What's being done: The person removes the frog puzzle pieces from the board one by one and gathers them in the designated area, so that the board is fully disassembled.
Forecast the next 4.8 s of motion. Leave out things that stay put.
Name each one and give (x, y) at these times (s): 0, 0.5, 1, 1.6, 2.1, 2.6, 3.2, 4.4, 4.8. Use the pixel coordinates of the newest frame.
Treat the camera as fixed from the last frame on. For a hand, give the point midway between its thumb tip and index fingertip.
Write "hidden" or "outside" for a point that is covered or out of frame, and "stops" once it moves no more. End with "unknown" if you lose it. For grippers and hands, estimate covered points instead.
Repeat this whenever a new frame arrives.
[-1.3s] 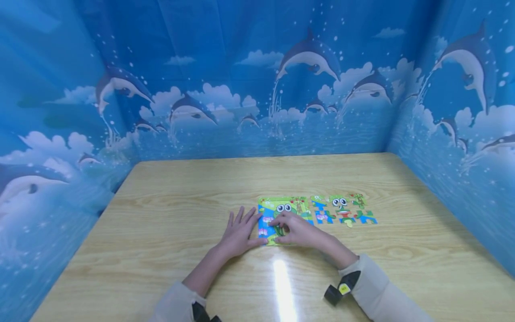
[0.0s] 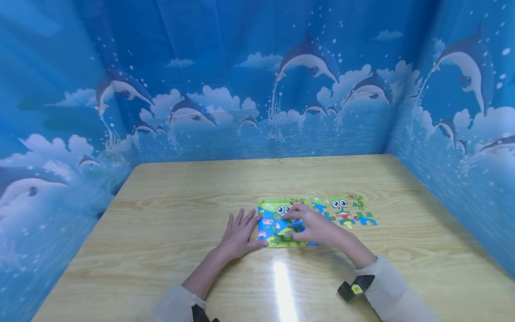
blue corner puzzle piece with lily pad: (283, 228) (309, 226) (326, 227) (330, 237) (329, 237) (329, 237) (328, 236) hidden hidden
right hand: (285, 227) (313, 226) (329, 229) (333, 239) (333, 239) (333, 240) (334, 233) (287, 229) (288, 236)

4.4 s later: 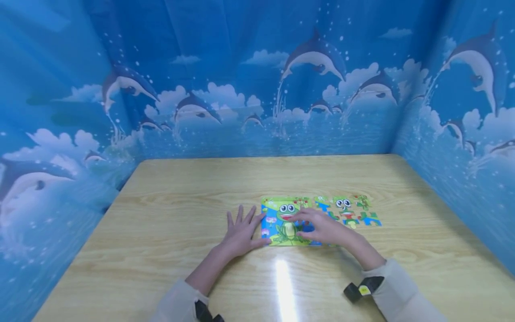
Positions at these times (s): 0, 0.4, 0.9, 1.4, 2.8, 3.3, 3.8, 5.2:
frog belly puzzle piece: (289, 232) (289, 232) (288, 232) (288, 232) (289, 232) (290, 230) (297, 227) (355, 231)
right hand: (290, 228) (292, 235) (291, 237) (291, 235) (294, 233) (294, 230) (303, 225) (362, 232)

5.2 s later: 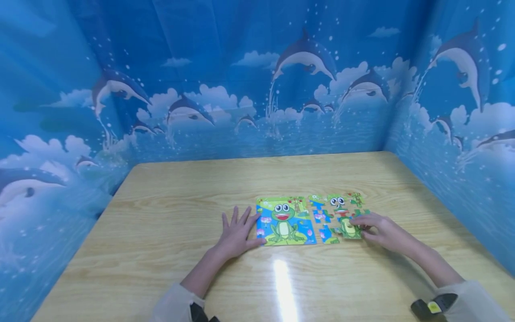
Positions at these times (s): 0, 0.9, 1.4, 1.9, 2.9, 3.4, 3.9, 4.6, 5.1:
right hand: (356, 229) (356, 235) (356, 236) (356, 235) (307, 219) (299, 224) stops

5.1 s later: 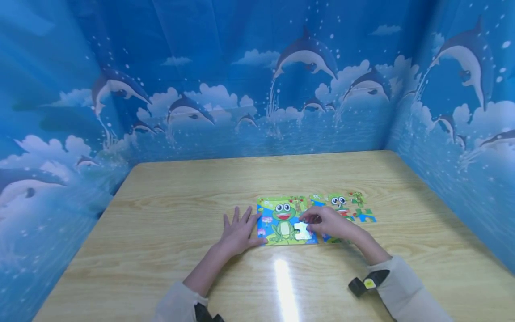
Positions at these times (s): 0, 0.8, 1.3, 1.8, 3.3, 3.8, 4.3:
blue corner puzzle piece with lotus: (303, 231) (306, 229) (322, 221) (348, 220) (375, 232) stops
right hand: (303, 226) (302, 231) (320, 221) (348, 220) (378, 234) stops

